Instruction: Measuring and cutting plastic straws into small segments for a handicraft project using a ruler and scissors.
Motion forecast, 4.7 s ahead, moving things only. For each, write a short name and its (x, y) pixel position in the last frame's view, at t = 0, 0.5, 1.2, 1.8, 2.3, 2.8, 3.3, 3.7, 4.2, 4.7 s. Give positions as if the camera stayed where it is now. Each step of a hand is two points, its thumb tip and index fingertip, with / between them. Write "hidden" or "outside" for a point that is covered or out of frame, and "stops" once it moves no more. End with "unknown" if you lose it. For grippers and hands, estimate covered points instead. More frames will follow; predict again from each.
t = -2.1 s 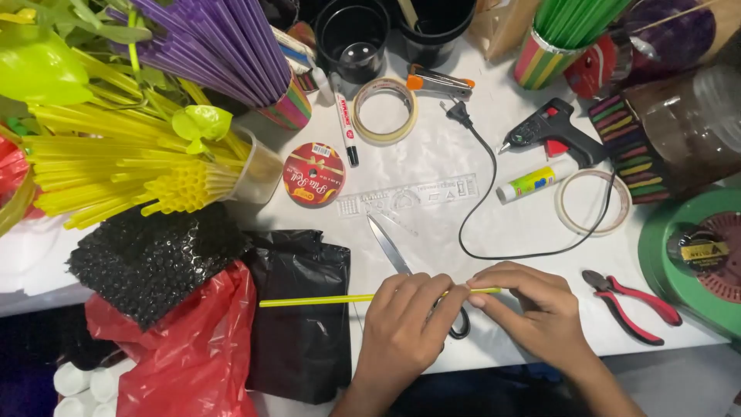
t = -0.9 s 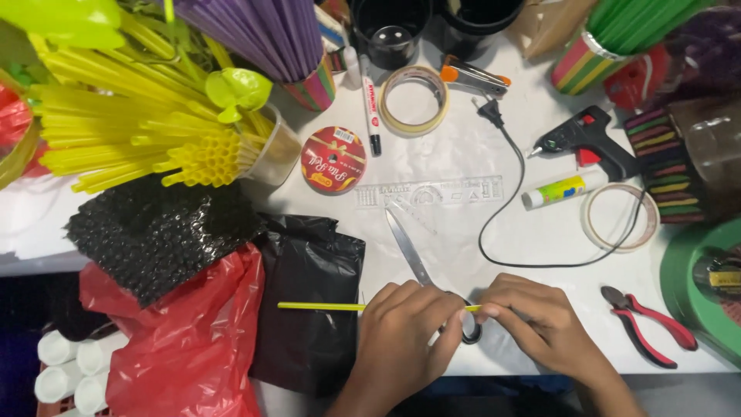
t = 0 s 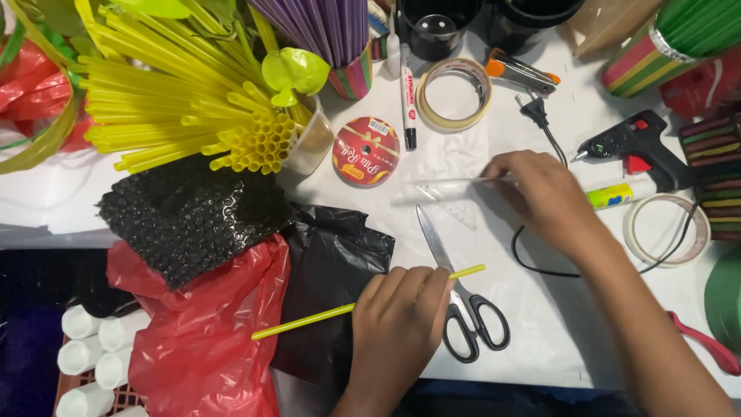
long yellow plastic straw: (368, 305) (405, 309) (408, 317) (409, 320) (402, 316) stops
clear plastic ruler: (469, 186) (582, 288) (595, 289) (599, 291) stops
left hand: (449, 279)/(443, 285) (470, 289)/(479, 278) (473, 306)/(483, 297) (470, 319)/(489, 301) (468, 307)/(469, 310) stops
right hand: (494, 183)/(490, 179) (558, 289)/(562, 269) (552, 298)/(563, 280) (554, 297)/(565, 281) (555, 296)/(564, 282) (554, 296)/(564, 282) (551, 300)/(568, 287) (550, 299)/(562, 285) (553, 300)/(565, 286) (554, 301)/(572, 290)

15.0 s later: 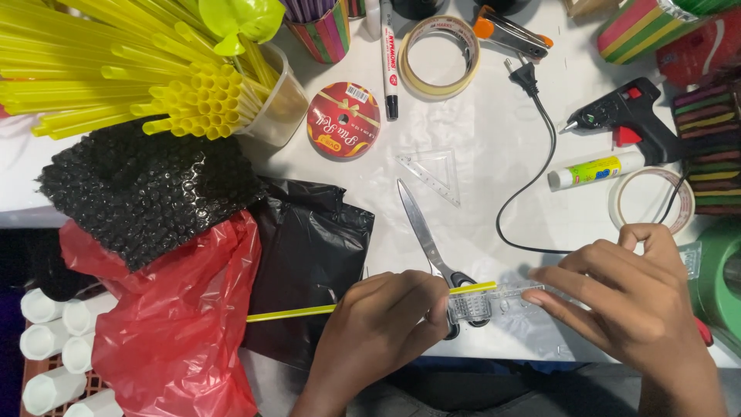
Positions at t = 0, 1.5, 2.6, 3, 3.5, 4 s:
long yellow plastic straw: (372, 302) (374, 304) (391, 313) (386, 314) (395, 311) (399, 312)
clear plastic ruler: (575, 284) (579, 241) (521, 206) stops
black-handled scissors: (440, 265) (440, 265) (439, 271) (460, 284) (496, 356) (482, 333)
left hand: (435, 309)/(436, 312) (437, 295)/(431, 304) (436, 289)/(443, 294) (436, 295)/(438, 297) (441, 292)/(443, 300) (450, 298)/(458, 307)
right hand: (524, 288)/(539, 274) (555, 229)/(564, 220) (439, 309)/(470, 296) (494, 330)/(482, 313) (525, 416)/(495, 375) outside/(484, 359)

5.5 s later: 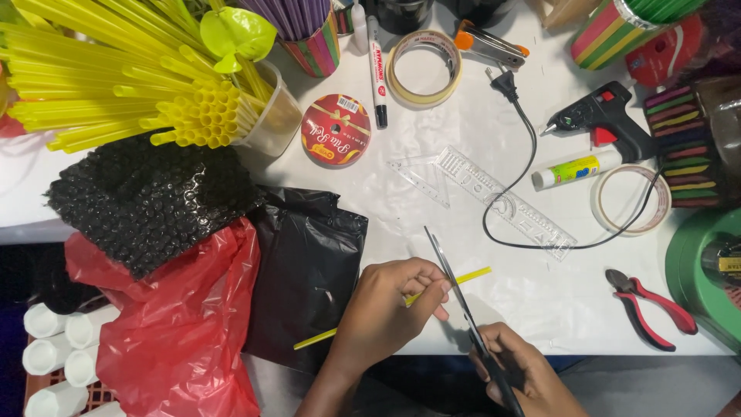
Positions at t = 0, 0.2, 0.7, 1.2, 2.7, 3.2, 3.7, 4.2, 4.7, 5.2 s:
long yellow plastic straw: (394, 307) (393, 305) (390, 302) (386, 298) (351, 285) (362, 290) (386, 289) (421, 301) stops
black-handled scissors: (469, 317) (468, 315) (467, 312) (465, 308) (484, 251) stops
short yellow straw segment: hidden hidden hidden hidden (467, 103) (467, 103) (494, 200) (497, 256) (491, 255) (488, 254)
left hand: (441, 287)/(444, 297) (440, 284)/(446, 293) (439, 278)/(444, 287) (436, 273)/(439, 285) (418, 258)/(421, 257) (412, 254)/(419, 245) (428, 250)/(434, 237) (471, 266)/(473, 257) stops
right hand: (484, 381)/(475, 357) (481, 372)/(477, 357) (476, 360)/(475, 354) (474, 358)/(475, 354) (502, 286)/(526, 248) (498, 99)/(477, 85) (509, 205)/(501, 194) (505, 264)/(509, 243) (493, 267)/(501, 241) (491, 269)/(497, 243)

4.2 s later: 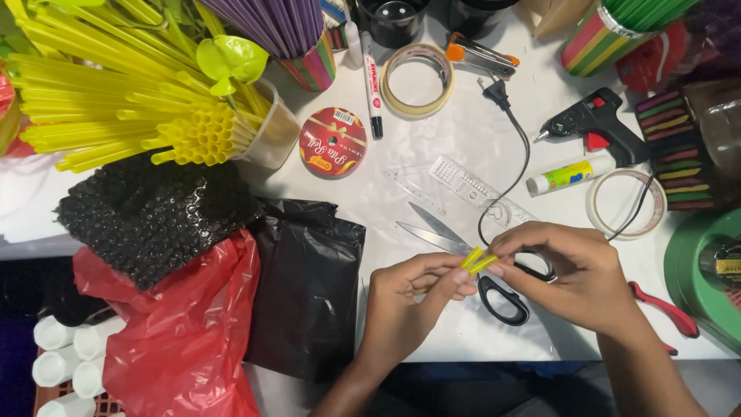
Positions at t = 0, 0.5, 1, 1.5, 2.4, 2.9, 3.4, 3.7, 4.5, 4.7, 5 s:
long yellow plastic straw: (415, 309) (415, 312) (414, 315) (413, 313) (407, 316) (403, 303) (399, 282) (398, 284) (394, 288) stops
short yellow straw segment: (484, 264) (479, 263) (476, 262) (473, 260) (468, 274) (467, 275) (471, 269) (472, 269) (469, 273) stops
left hand: (462, 275)/(465, 265) (467, 278)/(470, 268) (466, 277)/(468, 268) (464, 274)/(469, 269) (459, 283)/(459, 285) (457, 281)/(462, 273) (457, 282)/(453, 262) (450, 280)/(449, 267) (439, 278)/(442, 279) stops
right hand: (495, 271)/(498, 251) (484, 274)/(491, 249) (482, 276)/(487, 251) (481, 267)/(482, 253) (476, 273)/(465, 268) (482, 267)/(475, 268) (491, 262)/(486, 253) (492, 262)/(488, 256) stops

